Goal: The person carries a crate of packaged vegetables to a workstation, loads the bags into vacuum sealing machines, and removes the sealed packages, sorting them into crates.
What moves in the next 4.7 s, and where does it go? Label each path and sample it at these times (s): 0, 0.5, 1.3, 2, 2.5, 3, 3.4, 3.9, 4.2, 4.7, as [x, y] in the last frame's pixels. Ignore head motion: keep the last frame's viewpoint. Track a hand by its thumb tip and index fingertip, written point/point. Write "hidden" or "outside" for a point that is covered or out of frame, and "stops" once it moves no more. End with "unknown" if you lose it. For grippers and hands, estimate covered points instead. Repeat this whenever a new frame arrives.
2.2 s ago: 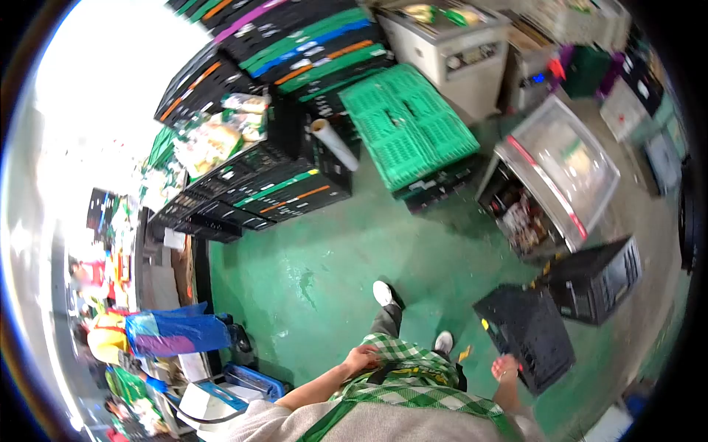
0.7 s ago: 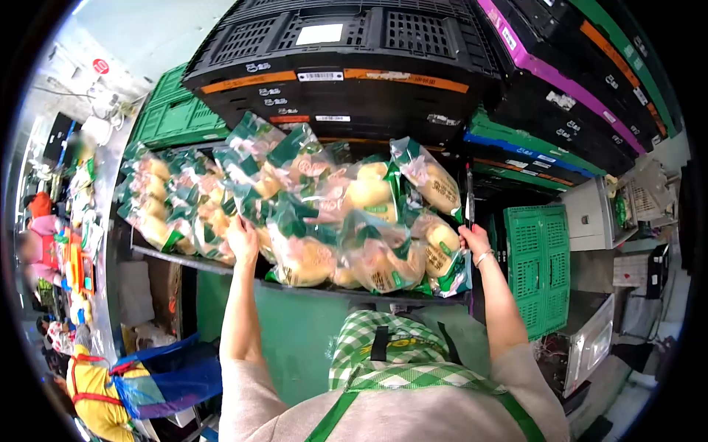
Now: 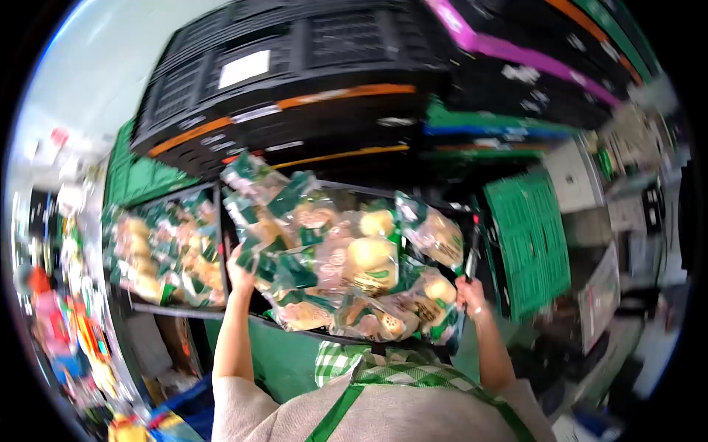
black crate of bagged lotus root: [348, 263] [437, 301] [498, 351] [570, 343] [601, 281] [617, 245] [624, 243] [628, 238] [619, 247] [593, 241]
left hand: [242, 247]/[245, 239] [254, 212]/[257, 207] [316, 246]/[315, 240] [459, 221]/[451, 217] [530, 173]/[522, 173] [529, 165]/[519, 166] [541, 159]/[531, 159] [536, 156]/[526, 156] [542, 155]/[531, 155] [523, 158]/[512, 159]
right hand: [455, 279]/[458, 283] [462, 281]/[461, 282] [505, 304]/[502, 301] [560, 338]/[557, 338] [564, 328]/[560, 330] [565, 322]/[560, 326] [569, 318]/[564, 322] [576, 317]/[572, 320] [570, 320]/[566, 323] [564, 319]/[561, 322]

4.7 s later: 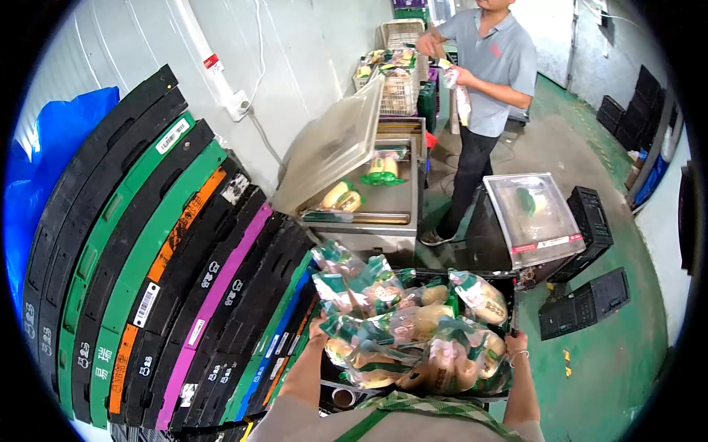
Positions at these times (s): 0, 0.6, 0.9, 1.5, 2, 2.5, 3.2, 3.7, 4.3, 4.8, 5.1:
black crate of bagged lotus root: [415, 331] [411, 336] [414, 334] [413, 332] [417, 332] [427, 339] [437, 320] stops
left hand: [324, 313]/[324, 316] [325, 318]/[315, 315] [326, 319]/[313, 318] [323, 318]/[314, 318] [324, 332]/[316, 328] [358, 398]/[356, 395] [465, 430]/[465, 428] [504, 398]/[500, 400] [597, 376]/[590, 373] [596, 351]/[589, 348] [619, 317]/[616, 318]
right hand: [507, 335]/[510, 336] [507, 337]/[511, 339] [508, 340]/[516, 339] [508, 338]/[511, 339] [508, 339]/[512, 337] [510, 353]/[517, 346] unknown

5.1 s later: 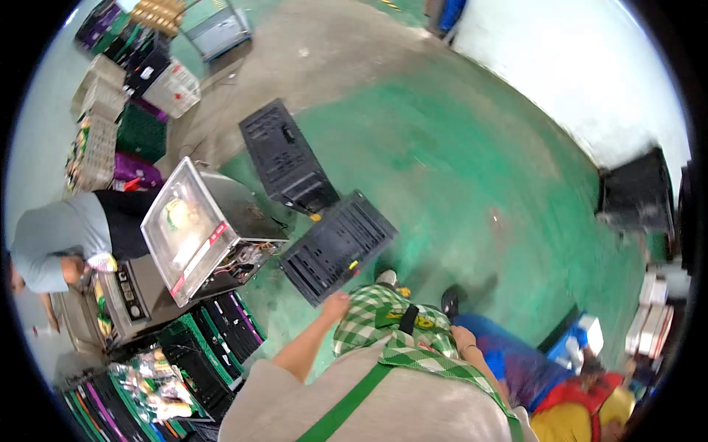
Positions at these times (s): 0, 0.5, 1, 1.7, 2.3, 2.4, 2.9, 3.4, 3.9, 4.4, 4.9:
left hand: [345, 300]/[344, 299] [396, 247]/[396, 245] [409, 177]/[407, 176] [340, 75]/[336, 77] [390, 98]/[391, 103] [383, 90]/[385, 96] [342, 87]/[343, 94] [267, 90]/[261, 97] [243, 91]/[245, 95] [194, 116]/[195, 119] [163, 153]/[165, 155]
right hand: [451, 334]/[450, 334] [489, 248]/[486, 247] [495, 143]/[493, 144] [406, 57]/[404, 59] [360, 19]/[359, 21] [358, 19]/[358, 20] [330, 30]/[331, 33] [285, 38]/[286, 41] [237, 59]/[237, 61] [205, 81]/[206, 83] [159, 128]/[161, 130]

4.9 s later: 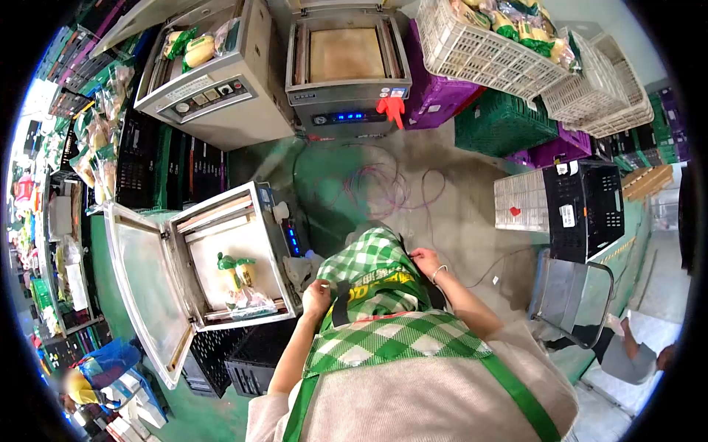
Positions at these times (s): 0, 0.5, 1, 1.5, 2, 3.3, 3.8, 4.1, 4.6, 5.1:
green and clear lotus root bag: hidden hidden hidden hidden hidden [86, 98] outside outside outside outside
left hand: [327, 289]/[326, 284] [309, 272]/[308, 267] [327, 235]/[327, 231] [327, 191]/[326, 190] [216, 116]/[211, 116] [69, 105]/[69, 104] outside outside [183, 28]/[188, 28] [114, 97]/[106, 101]
right hand: [415, 257]/[412, 255] [419, 229]/[417, 229] [421, 233]/[421, 231] [418, 160]/[415, 160] [403, 109]/[400, 109] [195, 37]/[192, 39] outside outside outside outside

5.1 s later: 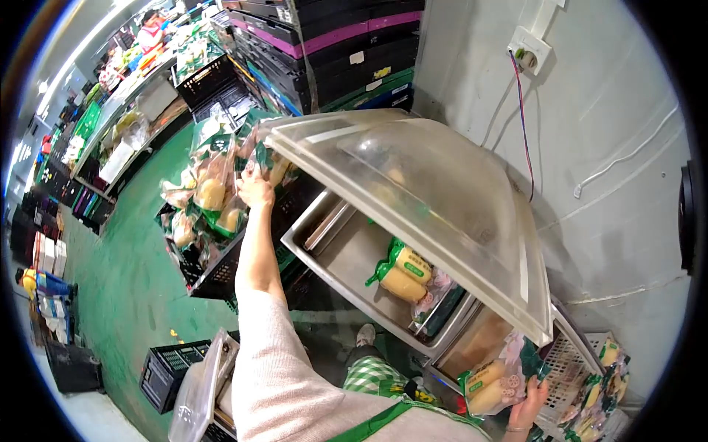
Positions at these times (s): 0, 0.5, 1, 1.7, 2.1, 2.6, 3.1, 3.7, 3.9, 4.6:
green and clear lotus root bag: [500, 378] [497, 360] [510, 395] [516, 399] [514, 380] [484, 376] stops
green and clear lotus root bag: [254, 160] [233, 185] [432, 417] [492, 418] [490, 405] [508, 404] [545, 410] [539, 406] [537, 393] [527, 348]
left hand: [268, 176]/[254, 166] [207, 194]/[201, 187] [401, 410]/[403, 406] [482, 424]/[482, 425] [481, 413]/[482, 411] [502, 409]/[491, 418] [537, 417]/[525, 428] [522, 417]/[531, 407] [525, 401]/[530, 391] [514, 348]/[515, 345]
right hand: [536, 375]/[534, 376] [521, 367]/[523, 360] [521, 412]/[522, 414] [527, 413]/[522, 416] [525, 391]/[523, 389] [496, 397]/[493, 396] [541, 404]/[542, 398] [562, 389]/[558, 390] [560, 374]/[556, 376] [548, 337]/[545, 338]

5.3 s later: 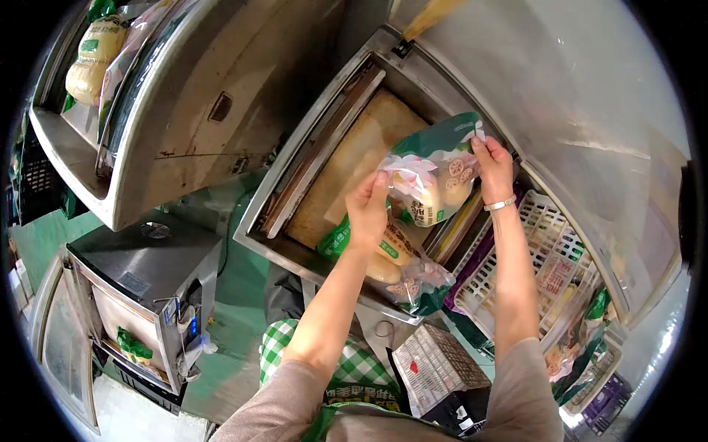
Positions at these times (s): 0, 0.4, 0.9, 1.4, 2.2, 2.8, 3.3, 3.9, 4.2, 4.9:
green and clear lotus root bag: [393, 265] [393, 265] [393, 265] [393, 265] [393, 265] [393, 265] [382, 249] [381, 281] [366, 277] [351, 247]
green and clear lotus root bag: [431, 175] [393, 157] [379, 150] [372, 152] [374, 150] [376, 156] [387, 147] stops
left hand: [383, 175]/[396, 174] [343, 174]/[353, 179] [324, 165]/[333, 167] [316, 158]/[327, 164] [321, 164]/[327, 164] [339, 186]/[327, 154] [336, 226]/[343, 194] [431, 297]/[439, 290] [422, 270]/[427, 272] [402, 236]/[400, 244]
right hand: [474, 139]/[467, 141] [416, 100]/[417, 106] [386, 82]/[389, 94] [379, 76]/[388, 72] [386, 106]/[371, 76] [370, 117]/[368, 73] [444, 277]/[450, 263] [455, 308]/[455, 307] [452, 324]/[459, 318] [400, 345]/[403, 347]

